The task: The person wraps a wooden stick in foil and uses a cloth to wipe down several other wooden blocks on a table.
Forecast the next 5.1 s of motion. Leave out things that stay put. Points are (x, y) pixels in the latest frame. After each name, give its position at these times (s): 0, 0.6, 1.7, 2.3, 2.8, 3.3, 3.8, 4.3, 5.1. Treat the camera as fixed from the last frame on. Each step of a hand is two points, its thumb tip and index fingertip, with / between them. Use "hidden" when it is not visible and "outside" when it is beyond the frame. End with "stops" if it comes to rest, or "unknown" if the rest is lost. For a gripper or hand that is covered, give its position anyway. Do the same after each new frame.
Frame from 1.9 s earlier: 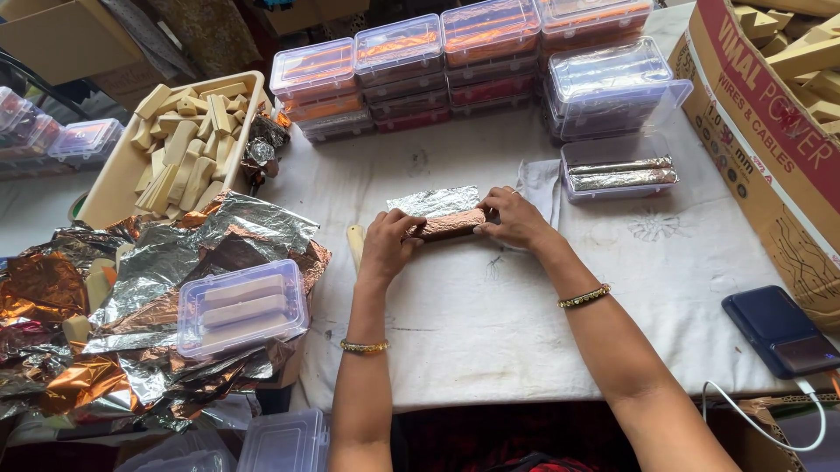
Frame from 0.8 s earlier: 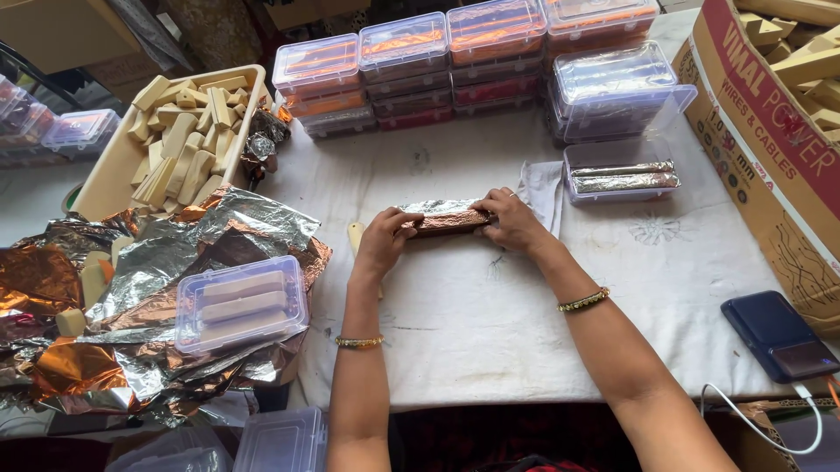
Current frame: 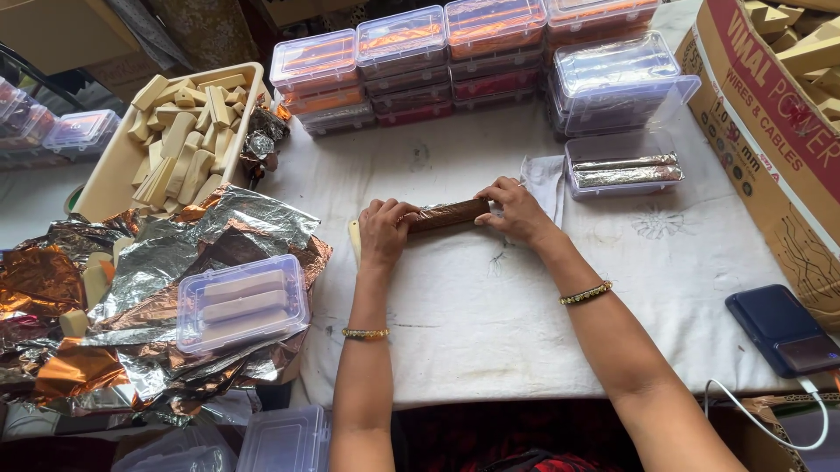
copper foil-wrapped wooden stick: (445, 216) (435, 217) (435, 199) (441, 202) (431, 211) (429, 201) (598, 130) (625, 136) (617, 134)
left hand: (417, 217)/(416, 210) (417, 233)/(415, 208) (434, 215)/(409, 197) (443, 213)/(421, 183) (431, 205)/(422, 198) (434, 202)/(411, 187) (566, 126)/(568, 122) (600, 136)/(608, 128) (594, 153)/(598, 129)
right hand: (474, 223)/(477, 198) (455, 234)/(448, 198) (452, 217)/(456, 194) (455, 215)/(447, 207) (447, 222)/(444, 199) (455, 212)/(445, 190) (617, 135)/(606, 116) (641, 140)/(631, 123) (635, 144)/(627, 123)

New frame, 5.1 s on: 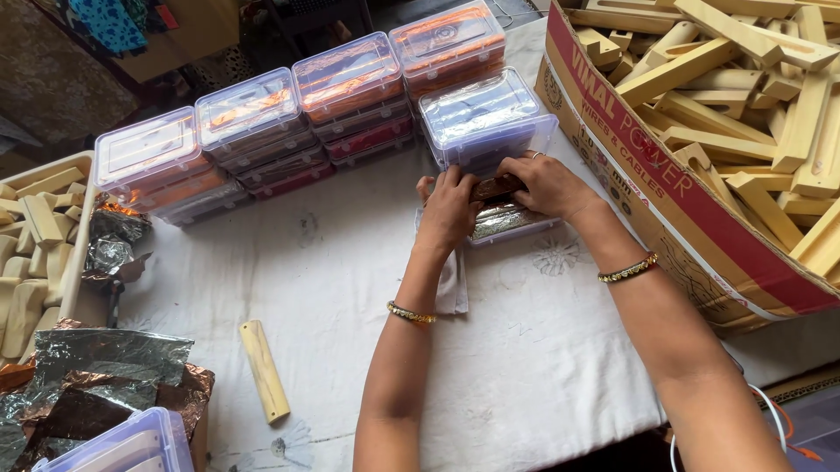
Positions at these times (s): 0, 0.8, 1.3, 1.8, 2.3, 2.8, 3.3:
left hand: (479, 207)/(478, 183) (469, 200)/(474, 189) (462, 220)/(470, 197) (444, 210)/(439, 181) (487, 251)/(470, 219) (481, 247)/(467, 222) (465, 250)/(433, 202)
right hand: (516, 193)/(503, 174) (529, 191)/(508, 174) (553, 184)/(536, 179) (561, 155)/(552, 160) (532, 239)/(529, 192) (539, 222)/(530, 191) (540, 229)/(521, 186)

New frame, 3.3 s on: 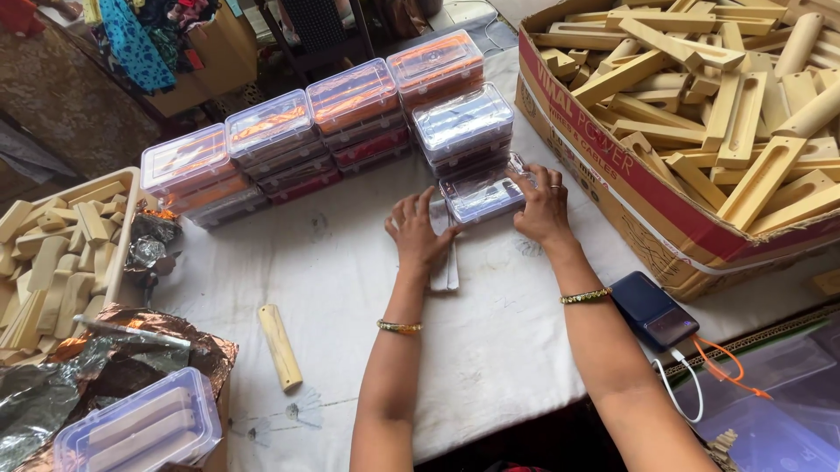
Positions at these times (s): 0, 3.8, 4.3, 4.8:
clear purple plastic box with hinged lid: (483, 195) (505, 202) stops
white wiping cloth: (445, 260) (445, 260) (445, 260) (525, 298)
pale grooved wooden block: (280, 346) (332, 322) (363, 309) (355, 324)
left hand: (461, 232)/(432, 190) (348, 278)/(334, 268) (371, 276)/(358, 255) (375, 276)/(365, 259)

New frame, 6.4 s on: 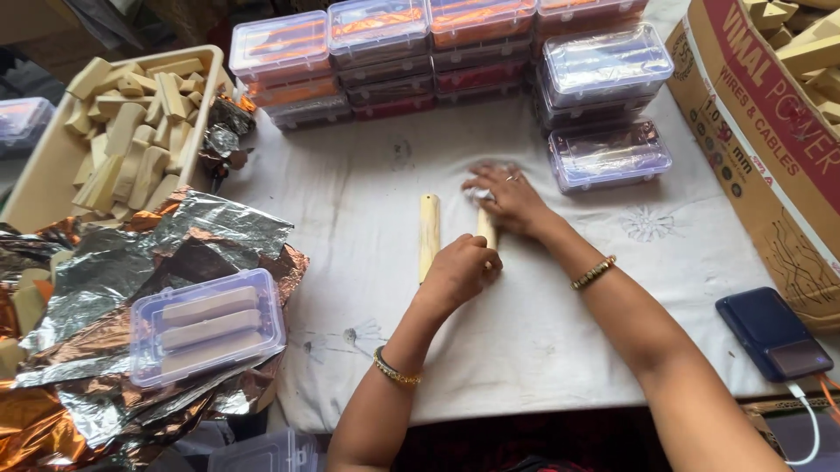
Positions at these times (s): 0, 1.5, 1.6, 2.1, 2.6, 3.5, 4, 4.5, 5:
white wiping cloth: (478, 191) (433, 243) (431, 229) (431, 213) (432, 198) (412, 215) (426, 206) (393, 230) (403, 240)
pale grooved wooden block: (429, 237) (439, 221) (429, 239) (445, 206) (436, 223) (423, 217) (412, 236) (420, 221) (424, 219)
pale grooved wooden block: (487, 232) (448, 238) stops
left hand: (491, 271)/(494, 272) (439, 265)/(421, 263) (440, 249)/(421, 246) (426, 257)/(411, 251) (437, 254)/(417, 244) (431, 250)/(432, 248) (452, 252)/(437, 240) (413, 276)/(397, 259) (418, 274)/(392, 231)
right hand: (469, 210)/(461, 196) (427, 248)/(404, 225) (430, 243)/(405, 215) (422, 252)/(404, 229) (451, 216)/(425, 197) (434, 257)/(410, 214) (443, 233)/(418, 207) (418, 239)/(396, 217) (422, 239)/(402, 224)

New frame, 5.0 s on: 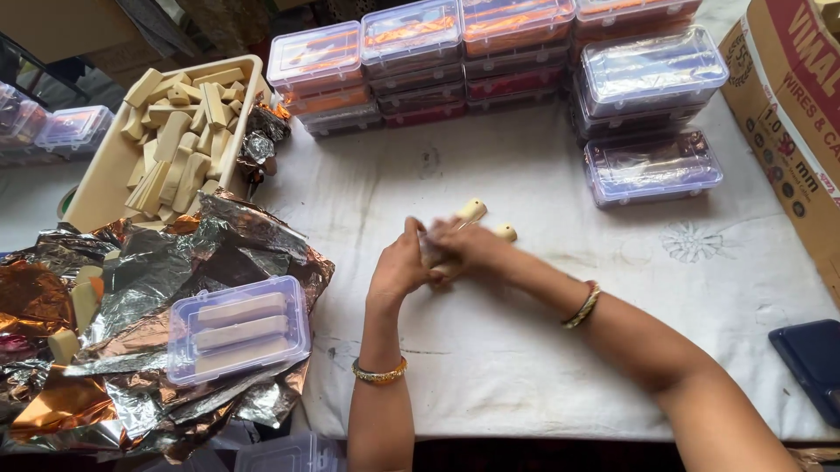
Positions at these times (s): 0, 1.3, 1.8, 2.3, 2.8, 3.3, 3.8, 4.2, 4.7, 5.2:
white wiping cloth: (432, 246) (460, 198) (463, 174) (429, 204) (404, 224) (439, 188) (482, 168) (456, 192) (455, 168) (411, 223)
pale grooved wooden block: (454, 228) (462, 227) (471, 197) (446, 198) (391, 212) (407, 234) (418, 247) stops
pale grooved wooden block: (474, 254) (474, 254) (474, 254) (474, 254) (474, 254) (474, 254) (499, 240) (446, 212) (472, 245) (386, 214)
left hand: (446, 282)/(421, 238) (443, 248)/(443, 216) (460, 226)/(446, 193) (411, 212)/(426, 191) (372, 221)/(367, 204) (386, 214)/(385, 202) (482, 257)/(483, 219) (446, 216)/(430, 187) (446, 213)/(456, 192) (376, 210)/(367, 191)
right hand: (451, 246)/(431, 230) (484, 204)/(462, 194) (465, 194)/(458, 164) (439, 240)/(428, 202) (427, 252)/(410, 223) (457, 206)/(438, 200) (497, 177)/(485, 157) (462, 203)/(456, 178) (458, 206)/(448, 174) (427, 256)/(411, 223)

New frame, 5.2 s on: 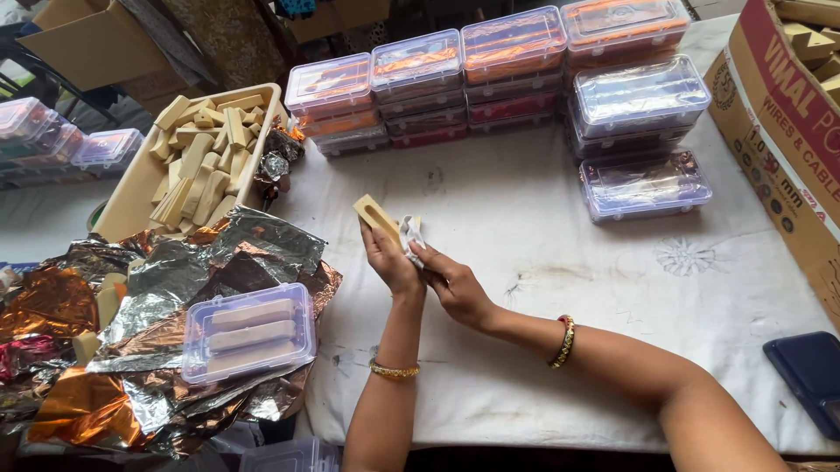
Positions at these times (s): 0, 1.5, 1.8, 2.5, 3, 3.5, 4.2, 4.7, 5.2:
white wiping cloth: (412, 241) (414, 240) (436, 223) (404, 272) (419, 264) (456, 219) (423, 247) (448, 209) (501, 172)
pale grooved wooden block: (386, 232) (379, 225) (426, 229) (361, 238) (410, 239) (460, 250) (393, 233) (454, 211) (468, 244)
left hand: (380, 229)/(372, 211) (385, 227)/(376, 208) (421, 233)/(437, 214) (343, 238)/(359, 212) (401, 236)/(412, 229) (449, 237)/(453, 220) (399, 231)/(390, 209) (445, 237)/(459, 227) (491, 263)/(483, 234)
right hand: (428, 273)/(412, 241) (430, 267)/(415, 234) (445, 249)/(435, 217) (421, 283)/(401, 271) (432, 270)/(426, 260) (465, 227)/(457, 223) (433, 270)/(423, 246) (454, 236)/(461, 196) (497, 198)/(498, 175)

